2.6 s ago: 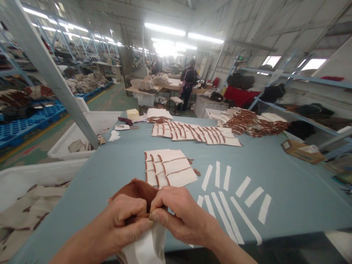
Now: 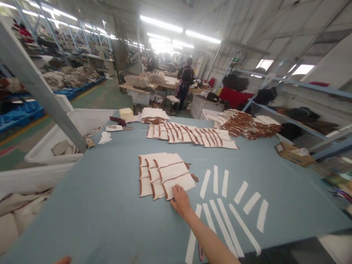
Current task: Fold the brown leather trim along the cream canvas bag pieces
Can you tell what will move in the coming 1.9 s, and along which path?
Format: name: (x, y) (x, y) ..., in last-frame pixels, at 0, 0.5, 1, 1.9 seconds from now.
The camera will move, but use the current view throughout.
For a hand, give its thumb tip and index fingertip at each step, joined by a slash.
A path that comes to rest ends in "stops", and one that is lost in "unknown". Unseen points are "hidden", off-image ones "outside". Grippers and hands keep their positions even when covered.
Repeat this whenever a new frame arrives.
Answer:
cream canvas bag piece with brown trim: (179, 185) (176, 161) (176, 188) outside
right hand: (168, 195)/(170, 189) (185, 166)/(187, 164) (198, 181)/(194, 183) outside

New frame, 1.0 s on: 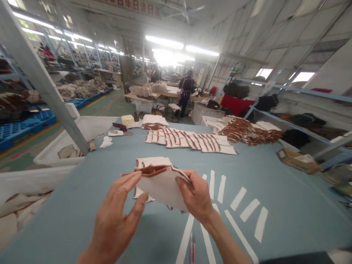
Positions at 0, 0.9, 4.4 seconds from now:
cream canvas bag piece with brown trim: (164, 187) outside outside
left hand: (141, 193)/(141, 180) outside outside
right hand: (180, 177)/(177, 180) outside (126, 256)/outside

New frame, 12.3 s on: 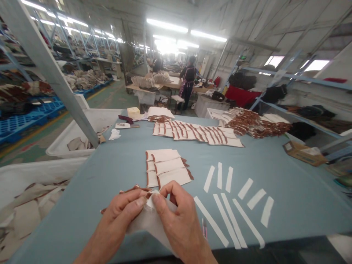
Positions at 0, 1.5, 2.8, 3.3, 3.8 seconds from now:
cream canvas bag piece with brown trim: (147, 220) (150, 217) (158, 233) (153, 237) (139, 239)
long white strip: (152, 205) (172, 233) (160, 249) (156, 257) outside
left hand: (146, 197)/(156, 205) (158, 213)/(161, 230) unknown
right hand: (158, 193)/(161, 205) (159, 195)/(159, 207) (154, 238)/(160, 228) (160, 231)/(160, 231) (155, 241)/(158, 248)

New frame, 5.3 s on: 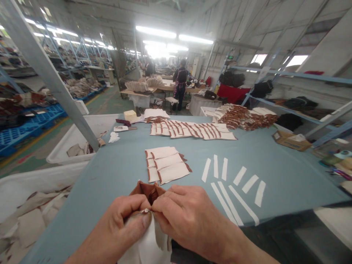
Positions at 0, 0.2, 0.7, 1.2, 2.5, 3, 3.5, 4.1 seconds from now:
cream canvas bag piece with brown trim: (147, 231) (148, 238) (156, 244) (164, 245) (152, 239) (160, 241) (154, 234) (152, 237)
long white strip: (150, 243) (150, 252) (163, 257) (173, 256) (160, 260) (164, 254) (165, 237) (152, 212)
left hand: (148, 212)/(136, 230) (150, 217)/(134, 234) (157, 215)/(154, 230) (163, 218)/(155, 237) (151, 232)/(138, 253) (159, 224)/(132, 236) (156, 206)/(137, 225) (150, 194)/(134, 217)
right hand: (156, 205)/(157, 222) (161, 208)/(158, 224) (168, 210)/(166, 219) (173, 230)/(177, 222) (165, 232)/(169, 242) (158, 223)/(163, 228) (155, 201)/(154, 208) (150, 214)/(160, 214)

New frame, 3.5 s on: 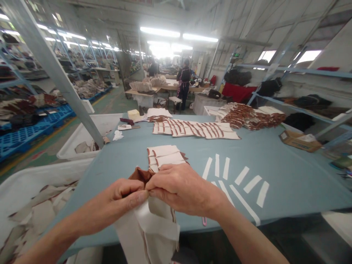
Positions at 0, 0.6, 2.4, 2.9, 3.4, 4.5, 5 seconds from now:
cream canvas bag piece with brown trim: (147, 220) (146, 224) (148, 208) (146, 194) (162, 204) (160, 212) (160, 216)
long white strip: (157, 224) (148, 203) hidden hidden hidden hidden hidden
left hand: (150, 195)/(133, 212) (146, 186)/(131, 206) unknown
right hand: (149, 191)/(149, 198) (145, 203)/(155, 205) (155, 181)/(144, 205) (150, 187)/(161, 189) (160, 189)/(175, 189) (161, 197)/(163, 198) (163, 197)/(164, 199)

